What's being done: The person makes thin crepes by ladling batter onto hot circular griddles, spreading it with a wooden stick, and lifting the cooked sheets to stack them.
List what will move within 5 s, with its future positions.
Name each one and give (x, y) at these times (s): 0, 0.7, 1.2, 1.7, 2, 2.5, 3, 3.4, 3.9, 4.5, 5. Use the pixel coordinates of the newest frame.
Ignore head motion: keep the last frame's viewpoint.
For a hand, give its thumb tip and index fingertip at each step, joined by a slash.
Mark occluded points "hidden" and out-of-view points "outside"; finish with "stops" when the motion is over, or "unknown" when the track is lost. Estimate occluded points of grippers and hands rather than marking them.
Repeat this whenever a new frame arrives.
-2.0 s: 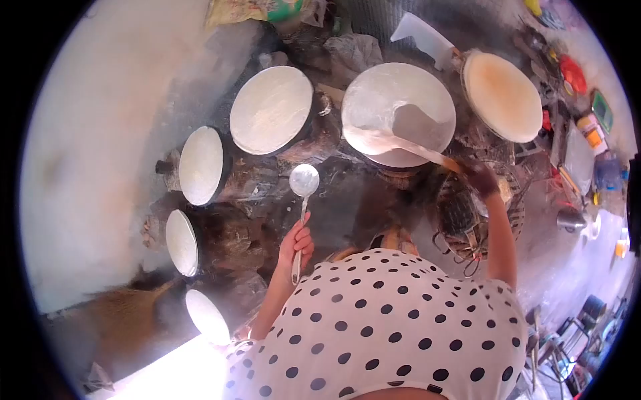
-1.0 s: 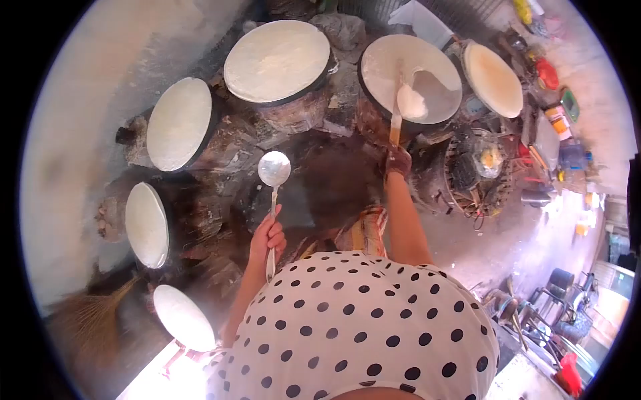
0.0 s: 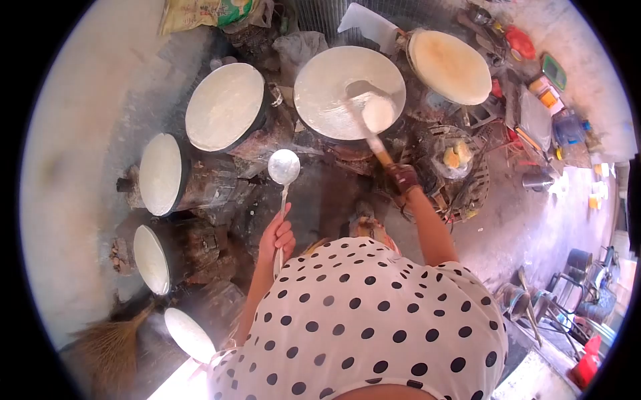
metal ladle: (284, 195) (305, 190) (305, 187) (322, 158) (331, 126) (300, 135) (225, 285) (188, 320) (177, 329) (158, 334) (175, 261)
flat wooden spreading stick: (369, 136) (393, 104) (397, 109) (380, 110) (387, 114) (347, 135) (347, 123) (175, 223) (165, 307) (108, 248) (169, 29)
thin round crepe: (151, 259) (151, 259) (151, 259) (151, 259) (151, 259) (151, 259) (151, 259) (151, 259) (151, 259) (129, 242) (171, 78)
left hand: (279, 216)/(289, 206) (301, 210)/(311, 199) (301, 210)/(310, 199) (318, 169)/(325, 166) (336, 131)/(337, 134) (296, 156)/(305, 144) (226, 295)/(228, 286) (194, 326)/(190, 318) (182, 335)/(181, 328) (165, 340)/(163, 334) (180, 276)/(181, 265)
right hand: (395, 162)/(389, 165) (405, 125)/(402, 128) (395, 135)/(397, 125) (400, 147)/(396, 135) (397, 164)/(397, 153) (375, 150)/(372, 144) (352, 150)/(353, 138) (194, 231)/(202, 223) (163, 288)/(160, 284) (115, 250)/(118, 239) (168, 55)/(183, 53)

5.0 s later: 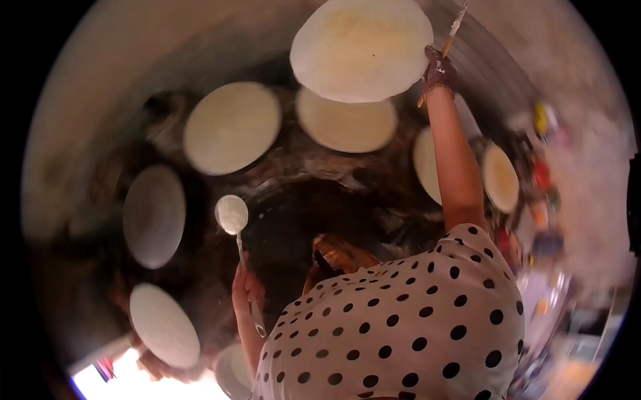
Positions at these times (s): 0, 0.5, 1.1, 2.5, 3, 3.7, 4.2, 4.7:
metal ladle: (240, 246) (356, 179) (380, 201) (277, 360) outside (207, 341) (138, 221) (136, 215)
flat wooden spreading stick: (452, 35) (513, 169) (483, 158) (281, 353) outside (223, 301) (171, 169) (157, 189)
thin round crepe: (362, 48) (491, 127) (481, 144) hidden hidden hidden hidden hidden
left hand: (243, 268)/(247, 255) (352, 194)/(357, 188) (389, 229)/(385, 217) (280, 360)/(277, 357) outside (223, 348)/(216, 339) (141, 224)/(144, 219) (145, 217)/(146, 217)
right hand: (429, 47)/(428, 56) (497, 157)/(493, 157) (455, 166)/(450, 170) (293, 347)/(286, 344) (277, 396)/(271, 393) (268, 289)/(248, 286) (213, 170)/(199, 160) (176, 202)/(178, 194)

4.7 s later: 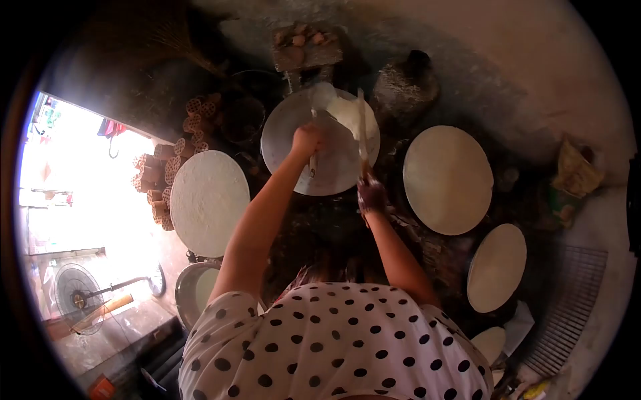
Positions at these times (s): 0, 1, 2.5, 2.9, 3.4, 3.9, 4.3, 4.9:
metal ladle: (317, 120) (243, 204) (260, 235) (257, 234) (254, 241) (267, 254) (273, 270) (258, 295)
flat wooden spreading stick: (363, 140) (328, 122) (308, 134) (309, 143) (321, 139) (311, 135) (314, 145) (292, 184)
left hand: (321, 133)/(321, 137) (242, 224)/(249, 212) (262, 256)/(267, 242) (260, 256)/(263, 242) (258, 262)/(261, 250) (271, 273)/(273, 260) (277, 287)/(279, 274) (261, 310)/(263, 298)
right hand: (361, 178)/(368, 172) (338, 150)/(341, 148) (338, 150)/(341, 143) (347, 157)/(351, 151) (349, 152)/(345, 144) (352, 141)/(352, 138) (353, 148)/(347, 141) (301, 214)/(301, 218)

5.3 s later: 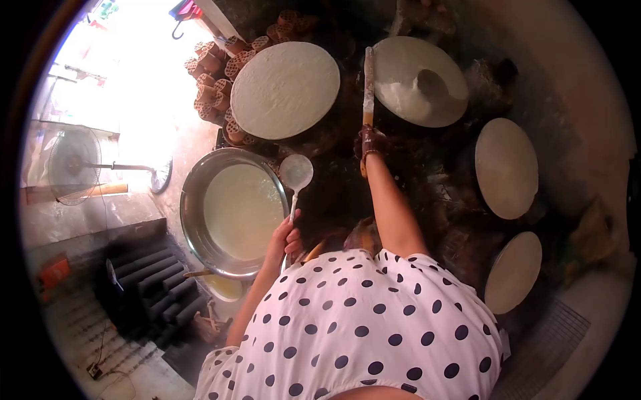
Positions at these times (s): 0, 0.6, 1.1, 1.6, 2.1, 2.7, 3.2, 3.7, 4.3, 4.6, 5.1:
metal ladle: (293, 202) (309, 189) (352, 162) (369, 148) (372, 152) (384, 129) (404, 94) (371, 127) (276, 208) (290, 185) (293, 168)
flat wooden spreading stick: (369, 105) (392, 118) (426, 130) (447, 94) (447, 113) (444, 103) (421, 100) (442, 115) (435, 122) (401, 123) (455, 202)
left hand: (290, 223)/(298, 211) (302, 209)/(312, 199) (340, 182)/(352, 172) (356, 169)/(369, 159) (360, 173)/(372, 164) (378, 138)/(384, 136) (406, 99)/(409, 96) (363, 137)/(373, 135) (269, 242)/(277, 225) (277, 202)/(289, 193) (274, 206)/(286, 189)
right hand: (363, 126)/(361, 133) (395, 150)/(394, 160) (433, 151)/(428, 161) (460, 127)/(454, 121) (451, 138)/(448, 137) (455, 136)/(453, 132) (428, 140)/(423, 137) (442, 142)/(444, 140) (429, 145)/(431, 144) (393, 166)/(398, 166) (437, 222)/(433, 233)

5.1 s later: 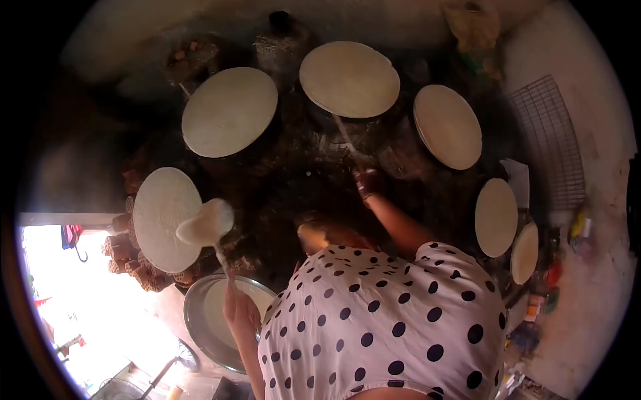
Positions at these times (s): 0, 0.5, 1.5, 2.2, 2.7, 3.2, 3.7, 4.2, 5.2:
metal ladle: (222, 258) (299, 212) (370, 184) (245, 301) (235, 344) (206, 360) (181, 332) (182, 324) (180, 348)
flat wooden spreading stick: (349, 143) (394, 115) (393, 116) (236, 191) (176, 217) (119, 246) (118, 197) (125, 195) (101, 166)
thin round crepe: (166, 219) (166, 219) (166, 219) (166, 219) (166, 219) (166, 219) (166, 219) (163, 216) (135, 222)
left hand: (239, 291)/(235, 274) (290, 240)/(298, 226) (364, 205)/(371, 193) (254, 308)/(249, 298) (247, 350)/(241, 340) (222, 366)/(214, 358) (192, 340)/(190, 332) (192, 333)/(190, 324) (195, 354)/(190, 347)
right hand: (353, 169)/(362, 177) (414, 147)/(421, 141) (409, 148)/(410, 149) (260, 214)/(264, 213) (195, 241)/(204, 233) (135, 247)/(141, 252) (136, 185)/(135, 181) (139, 180)/(139, 175) (121, 165)/(126, 159)

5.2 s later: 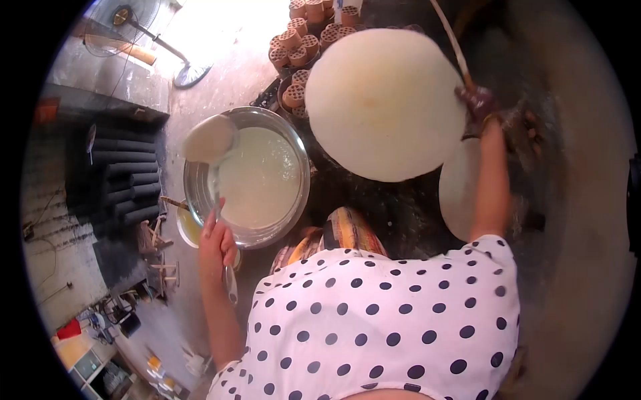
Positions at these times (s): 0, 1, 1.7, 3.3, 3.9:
metal ladle: (217, 186) (409, 367) outside outside outside
flat wooden spreading stick: (457, 50) outside outside outside outside
thin round crepe: (386, 104) outside outside hidden hidden
left hand: (220, 220)/(223, 201) (398, 364)/(400, 368) outside outside outside
right hand: (457, 88)/(459, 90) outside outside outside outside

